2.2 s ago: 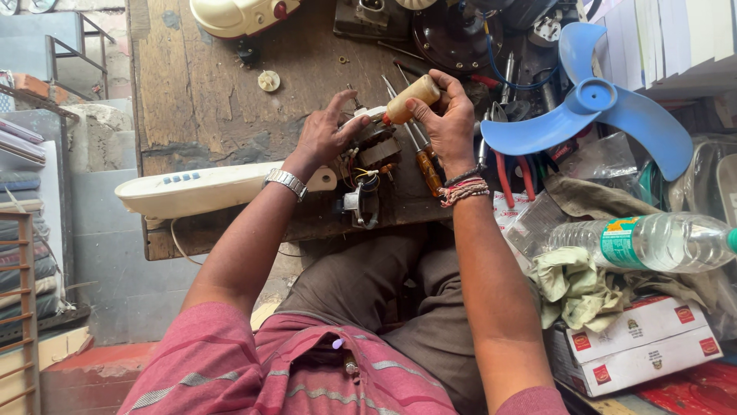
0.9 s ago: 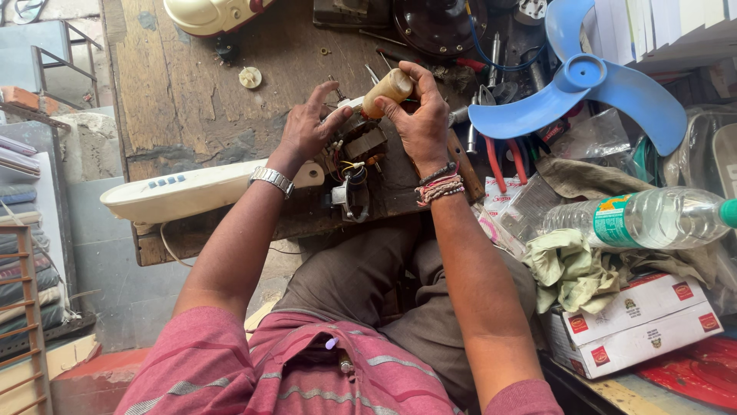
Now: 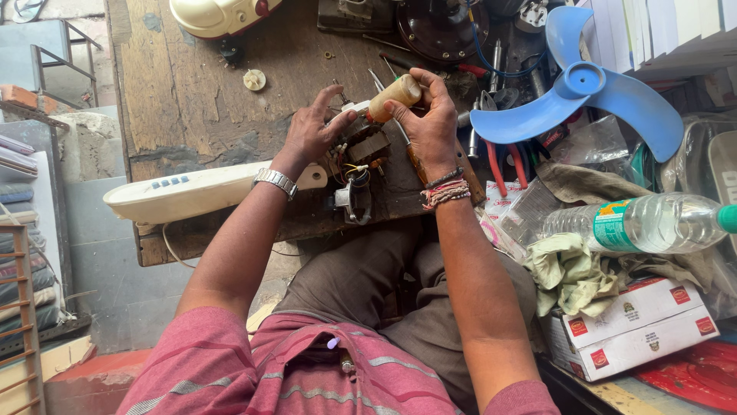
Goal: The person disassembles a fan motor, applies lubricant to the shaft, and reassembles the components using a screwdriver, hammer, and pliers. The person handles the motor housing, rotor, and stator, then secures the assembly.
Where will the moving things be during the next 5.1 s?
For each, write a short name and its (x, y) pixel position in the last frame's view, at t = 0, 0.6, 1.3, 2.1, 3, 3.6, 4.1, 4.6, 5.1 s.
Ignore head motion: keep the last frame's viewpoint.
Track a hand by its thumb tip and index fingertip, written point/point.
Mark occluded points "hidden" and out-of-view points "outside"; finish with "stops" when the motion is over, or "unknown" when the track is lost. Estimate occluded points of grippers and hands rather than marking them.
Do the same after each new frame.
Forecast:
small oil bottle with red cap: (394, 99) (395, 98) (396, 97) (411, 95) (421, 108) stops
left hand: (356, 115)/(340, 89) (356, 114)/(341, 89) (356, 116)/(341, 90) (354, 115)/(339, 89) (353, 116)/(338, 88) (355, 116)/(338, 88) (354, 116)/(332, 83) stops
right hand: (387, 103)/(411, 72) (388, 103)/(412, 71) (387, 103)/(411, 71) (443, 95)/(457, 74) (409, 118)/(430, 92) (383, 183)/(394, 178) (385, 169)/(372, 181) (389, 170)/(379, 186) (381, 170)/(374, 185)

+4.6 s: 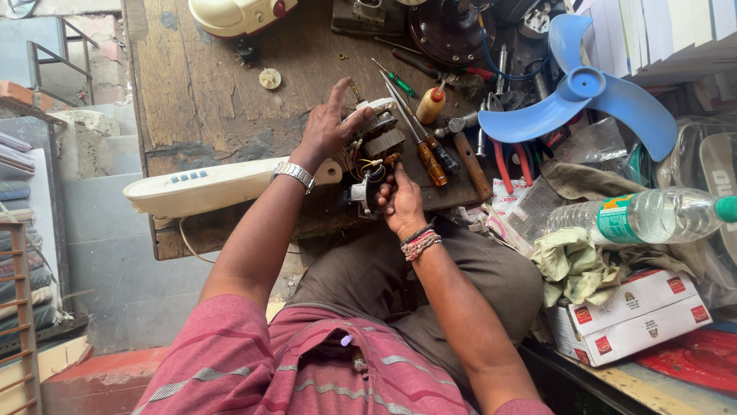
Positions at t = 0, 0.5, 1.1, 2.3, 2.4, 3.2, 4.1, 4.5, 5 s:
left hand: (370, 112)/(347, 78) (368, 110)/(344, 76) (369, 111)/(347, 79) (368, 113)/(346, 79) (368, 113)/(346, 81) (371, 113)/(353, 88) (371, 115)/(372, 106) stops
right hand: (401, 165)/(391, 180) (394, 164)/(387, 179) (390, 161)/(384, 173) (390, 172)/(397, 179) (390, 172)/(397, 179) (367, 161)/(403, 126) (359, 158)/(405, 120) (358, 152)/(403, 118) (364, 154)/(418, 111)

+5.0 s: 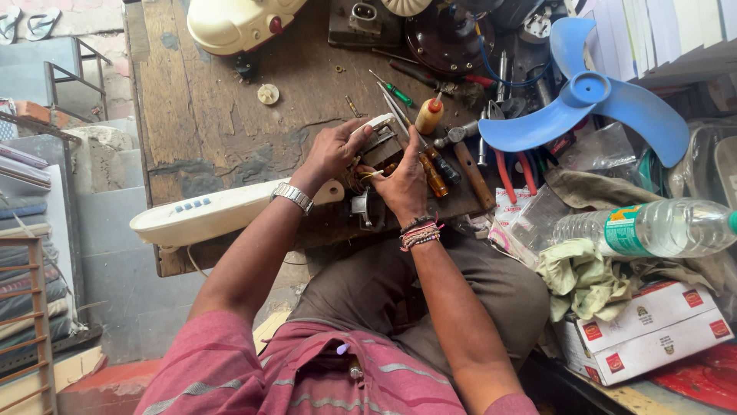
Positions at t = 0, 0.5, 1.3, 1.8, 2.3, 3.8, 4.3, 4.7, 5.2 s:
fan motor with shaft and white end plate: (378, 148) (376, 148) (376, 148) (375, 149) (371, 158) (374, 158) (370, 156) (373, 147) (372, 132)
white fan stand with blue buttons: (230, 211) (228, 212) (231, 216) (229, 217) (229, 221) (226, 193) (230, 203) (229, 199) (237, 173)
grey metal motor end housing: (367, 206) (366, 207) (369, 210) (365, 210) (348, 209) (326, 152) (318, 153) (309, 135) (312, 110)
left hand: (367, 132)/(366, 123) (366, 128)/(374, 117) (375, 154)/(368, 124) (378, 169)/(367, 113) (367, 153)/(368, 132) (341, 102)/(350, 138) (307, 71)/(306, 75) (368, 196)/(364, 126) (365, 147)/(358, 102)
right hand: (361, 172)/(414, 128) (359, 169)/(399, 138) (359, 175)/(402, 140) (366, 180)/(399, 137) (408, 170)/(419, 134) (373, 166)/(390, 137) (359, 179)/(395, 138) (366, 175)/(405, 133) (384, 175)/(398, 154)

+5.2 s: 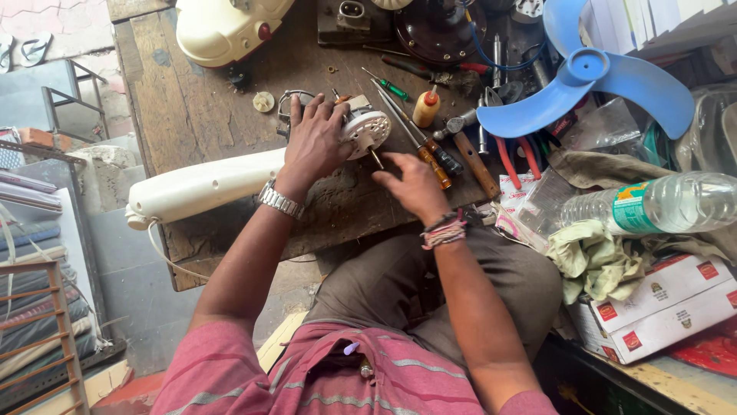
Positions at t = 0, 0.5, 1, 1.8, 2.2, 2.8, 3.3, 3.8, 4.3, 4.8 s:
fan motor with shaft and white end plate: (360, 129) (363, 157) (370, 173) stops
white fan stand with blue buttons: (230, 182) (233, 204) (235, 221) (231, 229) stops
grey metal motor end housing: (297, 113) (305, 141) (313, 169) (314, 179) (317, 182) (314, 174) (316, 148) (304, 162) stops
left hand: (355, 145)/(343, 100) (362, 177)/(353, 138) (364, 214)/(364, 171) (330, 183)/(276, 116) (337, 179)/(274, 117) (314, 157)/(272, 142) (305, 122)/(276, 101) (362, 156)/(320, 111) (366, 172)/(344, 112) (364, 175)/(360, 137)
right hand: (377, 171)/(389, 148) (450, 156)/(464, 138) (362, 196)/(399, 157) (357, 205)/(394, 164) (356, 206)/(392, 165) (358, 206)/(395, 164) (356, 206)/(393, 164) (357, 205)/(397, 162) (363, 207)/(395, 155) (363, 201)/(400, 151)

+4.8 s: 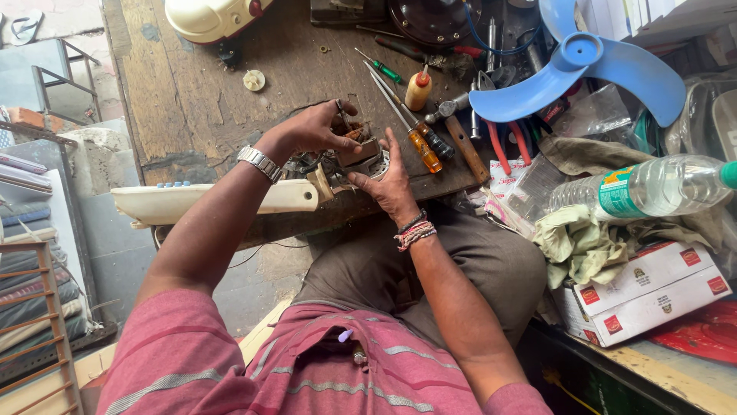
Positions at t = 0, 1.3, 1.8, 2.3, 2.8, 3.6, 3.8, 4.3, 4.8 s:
wooden-handled hammer: (462, 139) (462, 139) (456, 134) (457, 130) (414, 153) (421, 135) (419, 136) (417, 143) (437, 189)
left hand: (354, 153)/(351, 115) (362, 196)/(340, 124) (356, 189)/(348, 115) (356, 176)/(347, 108) stops
right hand: (351, 179)/(391, 131) (378, 147)/(387, 132) (453, 155)/(468, 133) (465, 144)/(464, 117) (404, 162)/(424, 155) (411, 146)/(423, 146) (412, 147)/(423, 150) (406, 154)/(419, 160) (445, 195)/(439, 179)

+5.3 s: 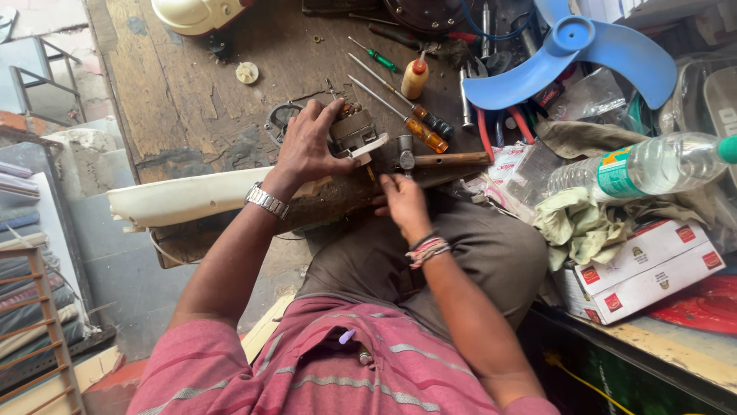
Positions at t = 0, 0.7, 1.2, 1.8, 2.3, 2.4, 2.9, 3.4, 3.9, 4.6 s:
red-handled pliers: (501, 127) (501, 127) (501, 127) (501, 127) (499, 121) (503, 117) (478, 163) (400, 209) (377, 205) (392, 219)
left hand: (353, 165)/(340, 99) (349, 163)/(336, 96) (349, 159)/(333, 95) (351, 141)/(337, 96) stops
right hand: (381, 173)/(376, 177) (375, 165)/(365, 182) (365, 167)/(363, 183) (430, 160)/(439, 158) (476, 143)/(498, 122) (489, 130)/(501, 110) (482, 187)/(474, 181) (412, 228)/(401, 227) (398, 219)/(379, 215) (410, 241)/(395, 238)

